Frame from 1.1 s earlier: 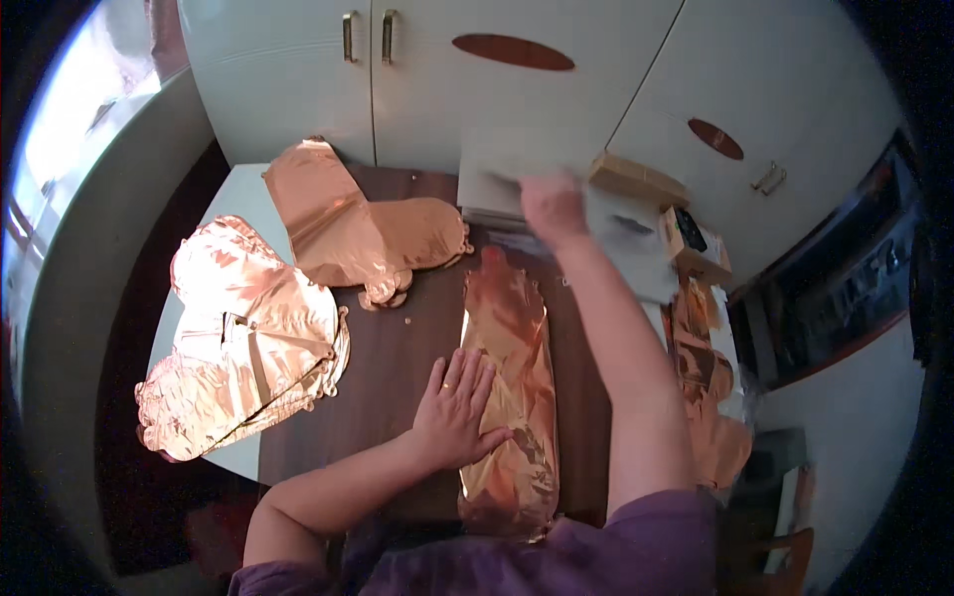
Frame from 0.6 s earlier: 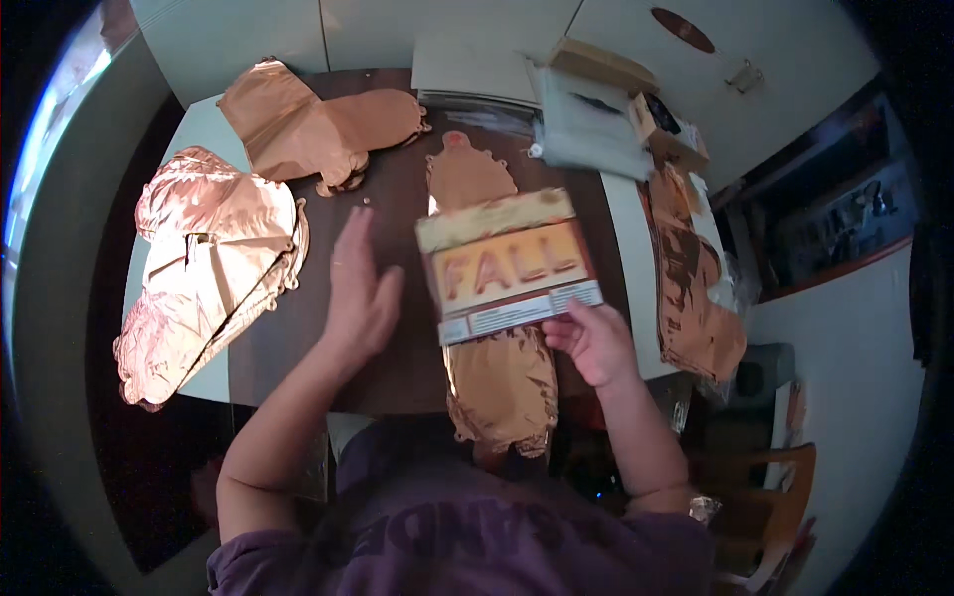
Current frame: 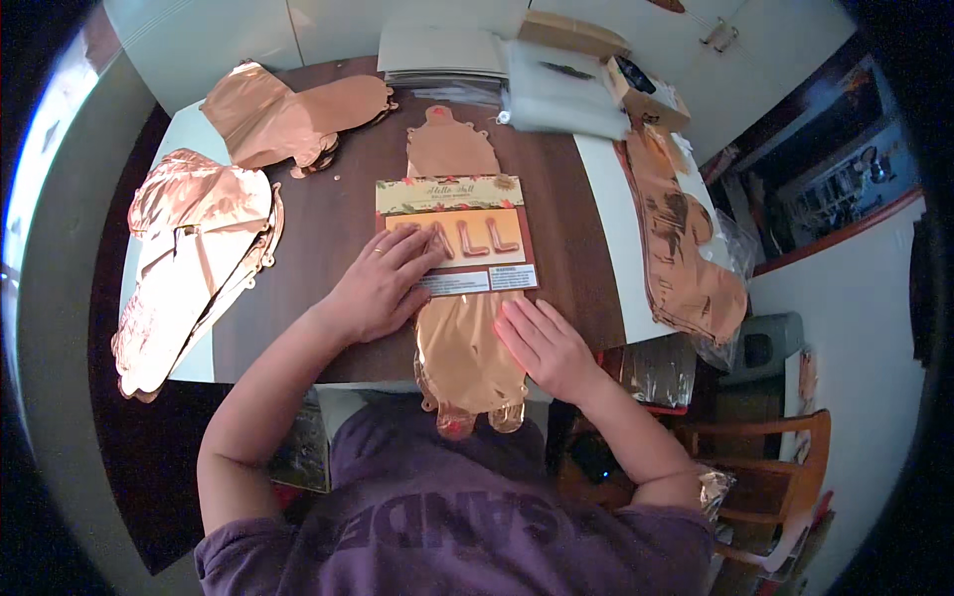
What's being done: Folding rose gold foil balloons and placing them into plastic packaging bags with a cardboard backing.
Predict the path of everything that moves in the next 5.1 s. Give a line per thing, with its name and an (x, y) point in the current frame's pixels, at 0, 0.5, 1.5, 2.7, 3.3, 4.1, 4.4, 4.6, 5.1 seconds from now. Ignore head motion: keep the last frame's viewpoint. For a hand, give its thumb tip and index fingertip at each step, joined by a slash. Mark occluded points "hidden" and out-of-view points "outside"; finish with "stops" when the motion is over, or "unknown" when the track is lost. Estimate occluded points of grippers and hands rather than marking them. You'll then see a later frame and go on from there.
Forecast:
long rose gold foil balloon bundle: (465, 283) (475, 309) (477, 279) (467, 284) (465, 249) (467, 228) (468, 292) (472, 293) (476, 308)
FALL printed cardboard backing: (455, 235) (466, 272) (472, 278) (481, 191) (465, 333) (469, 307) (467, 306) (468, 305) (467, 321)
left hand: (423, 292)/(442, 248) (424, 334)/(450, 297) (443, 354)/(438, 331) (454, 400)/(492, 343) (469, 373)/(484, 331) (459, 345)/(480, 292) (449, 347)/(473, 303) (437, 331)/(432, 309) (462, 366)/(465, 283)
right hand: (519, 349)/(502, 319) (525, 377)/(521, 365) (531, 323)/(539, 310) (568, 154)/(568, 156) (529, 269)/(532, 257) (495, 211)/(504, 214) (521, 294)/(513, 286) (525, 301)/(517, 290) (523, 396)/(522, 330)

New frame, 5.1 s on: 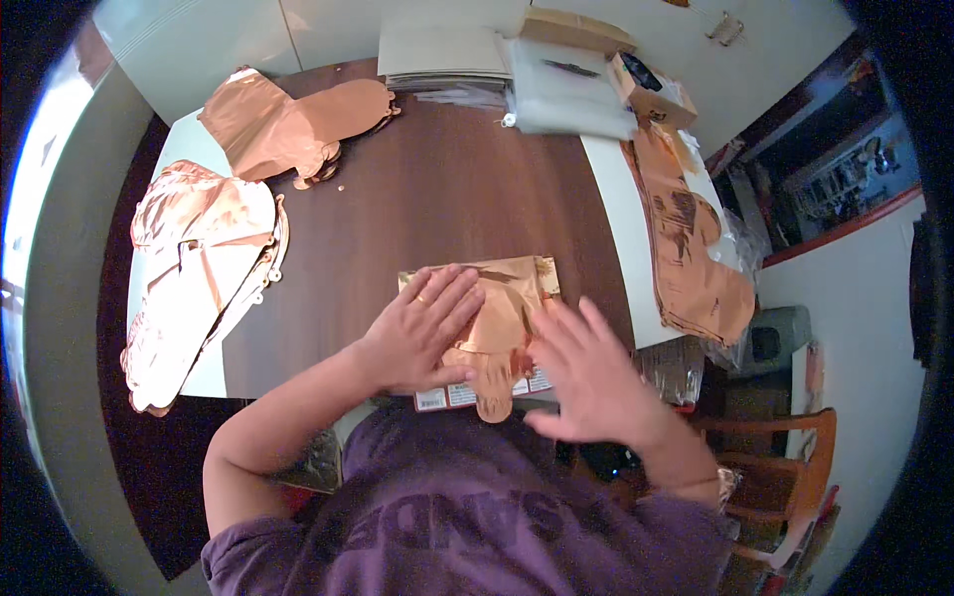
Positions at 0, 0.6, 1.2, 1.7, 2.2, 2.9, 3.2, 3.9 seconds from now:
long rose gold foil balloon bundle: (489, 316) (585, 278) (477, 309) (462, 310) (473, 311) (468, 311) (467, 313) (489, 370)
FALL printed cardboard backing: (480, 331) (609, 282) (482, 328) (476, 327) (477, 329) (472, 329) (469, 331) (488, 389)
left hand: (475, 376)/(477, 291) (405, 324)/(400, 257) (471, 394)/(483, 334) (443, 388)/(447, 357) (437, 395)/(436, 363) (451, 404)/(448, 367) (450, 420)/(458, 377) (422, 445)/(450, 425)
right hand: (536, 404)/(535, 339) (592, 344)/(598, 326) (546, 387)/(551, 388) (477, 351)/(499, 284) (470, 404)/(470, 329) (497, 402)/(522, 328) (511, 396)/(529, 332) (538, 402)/(534, 399)

